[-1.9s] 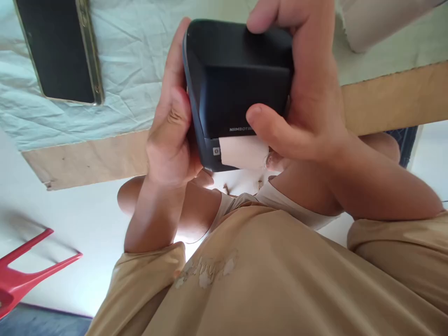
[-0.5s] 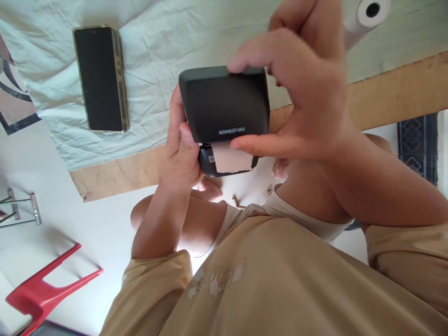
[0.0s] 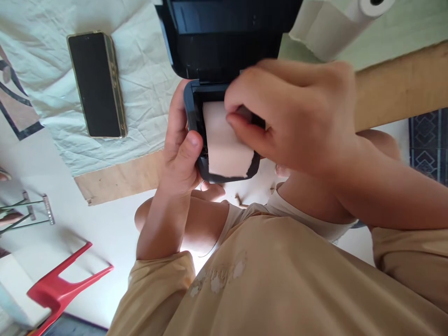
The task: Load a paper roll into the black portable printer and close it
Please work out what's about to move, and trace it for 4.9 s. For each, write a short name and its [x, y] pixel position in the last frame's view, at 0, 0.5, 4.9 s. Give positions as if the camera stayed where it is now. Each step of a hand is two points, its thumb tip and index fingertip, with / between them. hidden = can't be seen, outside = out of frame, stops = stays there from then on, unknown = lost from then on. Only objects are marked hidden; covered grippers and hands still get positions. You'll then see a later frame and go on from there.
black portable printer: [224, 121] [228, 119] [219, 130]
thin paper roll with wide black core: [228, 135] [251, 142] hidden
thick paper roll with narrow core: [344, 24] [344, 24] [222, 103]
right hand: [232, 96]/[237, 103] [253, 151]/[234, 115] [221, 124]/[212, 93]

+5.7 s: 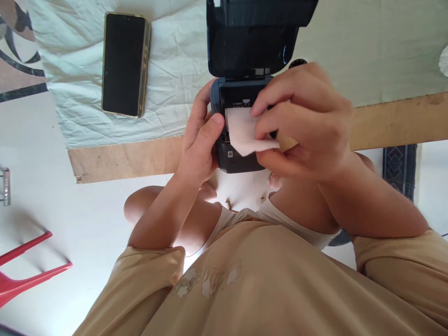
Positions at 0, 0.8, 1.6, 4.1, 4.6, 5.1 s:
black portable printer: [242, 117] [247, 115] [250, 121] [253, 164] [248, 119] [248, 115]
thick paper roll with narrow core: [246, 129] [251, 136] [252, 158] [254, 181] [249, 147] [249, 161]
left hand: [197, 103]/[211, 78] [233, 166]/[218, 78] [237, 167]/[216, 83] [277, 189]/[267, 152] [194, 92]/[184, 57] [249, 138]/[240, 87]

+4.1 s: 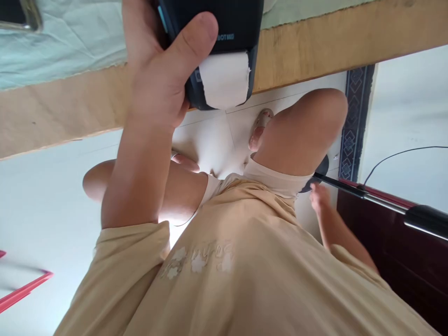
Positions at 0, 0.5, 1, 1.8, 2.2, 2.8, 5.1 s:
black portable printer: [218, 37] [209, 29] outside [212, 5] outside outside outside
thick paper roll with narrow core: [225, 79] [218, 82] [223, 104] [219, 97] [207, 94] [210, 86] outside

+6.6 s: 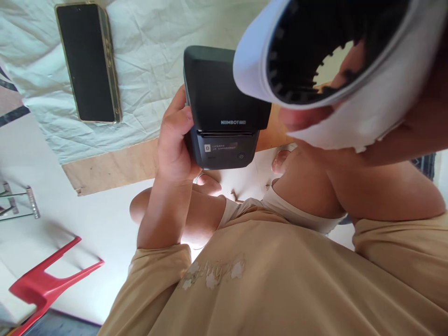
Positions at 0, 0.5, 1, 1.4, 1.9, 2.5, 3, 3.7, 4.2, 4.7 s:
black portable printer: [225, 108] [226, 105] [224, 108] [225, 111] [223, 110] [229, 100] [224, 112] [224, 110] [226, 110] [228, 104]
thin paper roll with wide black core: hidden hidden hidden [232, 90] [223, 121] [232, 124] [227, 159] [229, 156] [230, 159] [232, 153]
black smartphone in clear case: [89, 63] [89, 63] [89, 63] [89, 63] [89, 63] [89, 63] [89, 63] [89, 63] [89, 63] [116, 79]
left hand: [177, 92]/[211, 94] [161, 74]/[198, 115] [146, 75]/[210, 96] [149, 96]/[215, 93] [214, 127]/[211, 93] [217, 158]/[191, 58] [198, 135]/[197, 69] [195, 119]/[205, 78] [207, 117]/[217, 84] unknown

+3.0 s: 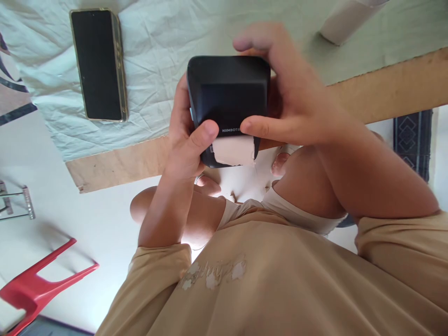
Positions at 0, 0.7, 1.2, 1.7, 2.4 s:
black smartphone in clear case: [99, 64] [99, 64] [99, 64] [124, 80] [143, 93]
left hand: [204, 131]/[203, 71] [200, 116]/[210, 80] [213, 113]/[222, 84] unknown
right hand: [238, 126]/[223, 60] [232, 127]/[223, 63] [236, 122]/[226, 65] [244, 128]/[227, 60] [237, 109]/[223, 62]

